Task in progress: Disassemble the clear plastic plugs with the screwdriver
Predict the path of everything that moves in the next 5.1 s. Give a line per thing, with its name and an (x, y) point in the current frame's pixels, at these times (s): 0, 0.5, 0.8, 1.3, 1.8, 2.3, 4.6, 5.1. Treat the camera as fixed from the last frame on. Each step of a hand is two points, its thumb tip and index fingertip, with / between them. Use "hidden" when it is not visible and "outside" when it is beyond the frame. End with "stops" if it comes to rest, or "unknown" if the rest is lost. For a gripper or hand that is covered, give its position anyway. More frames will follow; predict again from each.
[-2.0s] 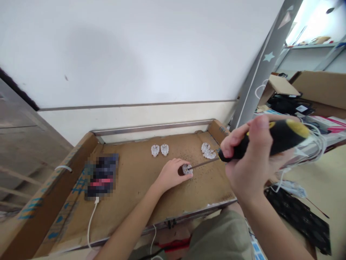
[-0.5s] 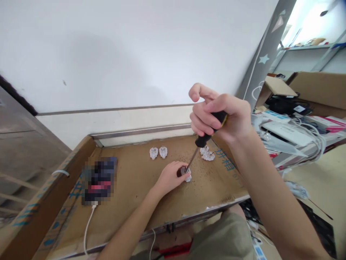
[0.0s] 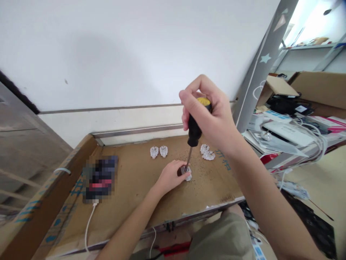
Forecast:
black and yellow screwdriver: (194, 134) (188, 125) (198, 127) (202, 128) (201, 128) (202, 129) (193, 128) (193, 127)
left hand: (189, 174)/(189, 167) (189, 173)/(190, 167) (190, 174)/(190, 167) (189, 174)/(189, 167) (189, 172)/(187, 168) (190, 175)/(187, 168) (188, 165)/(188, 165) (188, 165)/(188, 164)
right hand: (187, 93)/(196, 106) (176, 93)/(183, 104) (187, 103)/(197, 109) (202, 116)/(196, 101) (205, 126)/(193, 113) (200, 128)/(199, 113) unknown

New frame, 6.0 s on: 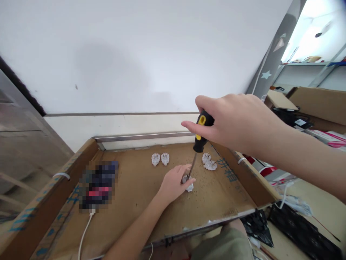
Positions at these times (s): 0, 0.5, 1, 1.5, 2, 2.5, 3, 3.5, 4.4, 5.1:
black and yellow screwdriver: (200, 142) (200, 139) (203, 142) (203, 142) (209, 143) (209, 144) (214, 144) (216, 140) (216, 144) (216, 146)
left hand: (193, 180)/(191, 169) (194, 187)/(191, 176) stops
right hand: (186, 122)/(205, 116) (189, 125)/(210, 117) (201, 133)/(201, 125) (208, 140)/(196, 129) (217, 142)/(203, 132) (216, 140)/(202, 131) (231, 138)/(217, 133) (234, 133)/(217, 128) (230, 138)/(216, 132) (235, 139)/(216, 134)

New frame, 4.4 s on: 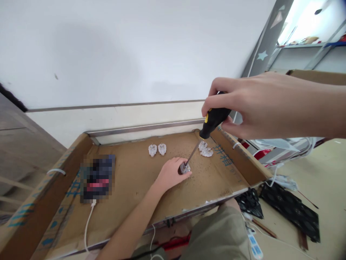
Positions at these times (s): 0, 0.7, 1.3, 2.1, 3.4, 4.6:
black and yellow screwdriver: (208, 129) (208, 130) (208, 130) (207, 135) (207, 134) (205, 137)
right hand: (221, 121)/(208, 116) (226, 122)/(208, 118) (228, 121)/(210, 116) (226, 122)/(209, 121) (226, 124)/(209, 120) (214, 130)/(207, 122)

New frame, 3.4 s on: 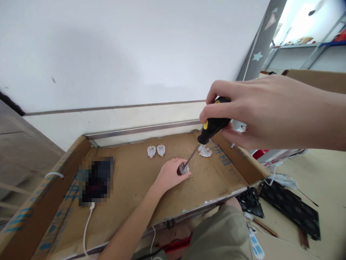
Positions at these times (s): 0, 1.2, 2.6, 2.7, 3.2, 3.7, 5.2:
black and yellow screwdriver: (205, 135) (204, 138) (206, 137) (206, 138) (207, 137) (212, 128) (209, 170)
left hand: (189, 173)/(187, 164) (189, 174)/(188, 164) (189, 174)/(187, 164) (189, 174)/(188, 164) (189, 174)/(187, 164) (186, 167)/(185, 161) (155, 172)/(151, 162)
right hand: (224, 124)/(207, 121) (213, 131)/(206, 123) (220, 129)/(210, 123) (221, 128)/(210, 123) (221, 128)/(208, 120) (236, 120)/(215, 109) (216, 184)/(220, 177)

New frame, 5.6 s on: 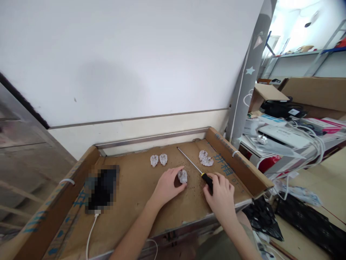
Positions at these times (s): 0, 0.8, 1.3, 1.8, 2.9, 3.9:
black and yellow screwdriver: (203, 176) (205, 179) (205, 179) (205, 179) (203, 177) (226, 166)
clear plastic plug: (183, 176) (180, 172) (181, 176) (182, 179) (181, 177) (189, 181)
left hand: (185, 183)/(184, 168) (181, 180)/(177, 163) (177, 170)/(178, 163) (184, 182)/(184, 180) (179, 175)/(180, 171) (190, 184)/(192, 183)
right hand: (206, 184)/(207, 176) (180, 164)/(183, 160) (184, 160)/(186, 159) (189, 158)/(190, 157) (208, 187)/(209, 178) (251, 135)/(253, 147)

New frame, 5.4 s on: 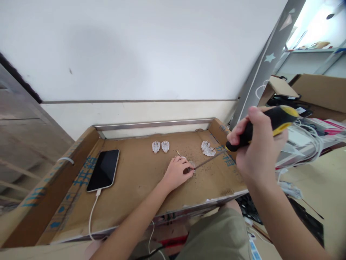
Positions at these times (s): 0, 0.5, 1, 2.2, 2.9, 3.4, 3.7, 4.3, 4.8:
black and yellow screwdriver: (236, 143) (220, 133) (218, 128) (223, 131) (218, 129) (227, 136) (220, 127) (221, 127) (230, 131)
right hand: (251, 108)/(253, 119) (220, 103)/(220, 115) (224, 102)/(217, 123) (232, 98)/(229, 101) (223, 94)/(220, 108) (239, 94)/(229, 98) (224, 92)/(222, 93) (234, 89)/(228, 94) (252, 86)/(241, 100)

